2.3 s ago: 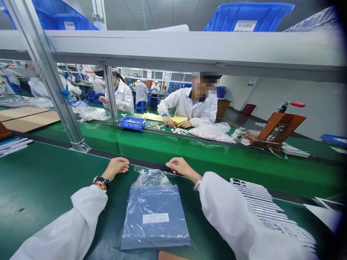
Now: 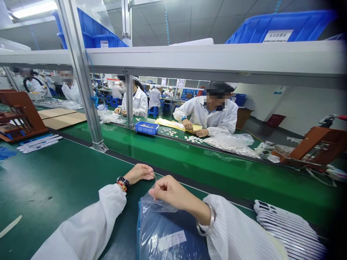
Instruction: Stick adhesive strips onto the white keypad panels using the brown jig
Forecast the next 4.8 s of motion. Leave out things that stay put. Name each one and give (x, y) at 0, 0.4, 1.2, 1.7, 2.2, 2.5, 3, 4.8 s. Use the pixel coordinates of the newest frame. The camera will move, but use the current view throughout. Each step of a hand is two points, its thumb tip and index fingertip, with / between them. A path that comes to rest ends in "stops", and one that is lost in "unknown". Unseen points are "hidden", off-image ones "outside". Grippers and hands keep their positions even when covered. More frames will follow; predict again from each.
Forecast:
clear plastic bag of blue sheets: (171, 231) (162, 221) (160, 210) stops
thin clear plastic strip: hidden hidden (110, 164) outside outside hidden outside hidden
left hand: (153, 169)/(154, 170) (149, 155)/(149, 155) (109, 157)/(108, 157) outside/(11, 259) outside outside unknown
right hand: (149, 193)/(158, 202) (143, 199)/(156, 207) (127, 186)/(131, 180) outside outside unknown

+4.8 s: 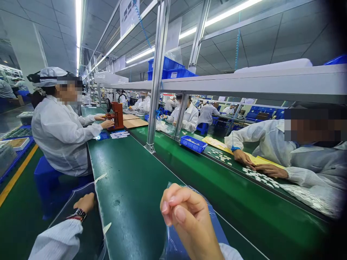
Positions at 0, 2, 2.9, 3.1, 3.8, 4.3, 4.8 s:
clear plastic bag of blue sheets: (209, 231) hidden (168, 217) (168, 217) (167, 221) (176, 224) (171, 223)
right hand: (175, 211)/(171, 209) (193, 184)/(187, 183) (195, 221)/(193, 206) (186, 198)/(185, 190) (194, 249)/(191, 250) (190, 188)/(197, 199) (213, 209)/(222, 219)

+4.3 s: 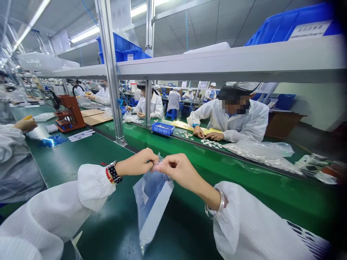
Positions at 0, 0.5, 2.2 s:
clear plastic bag of blue sheets: (152, 202) (147, 208) (152, 218)
left hand: (152, 164)/(153, 173) (151, 164)/(149, 170) (186, 242)/(188, 226)
right hand: (154, 168)/(161, 175) (170, 179)/(178, 184) (171, 230)/(173, 224)

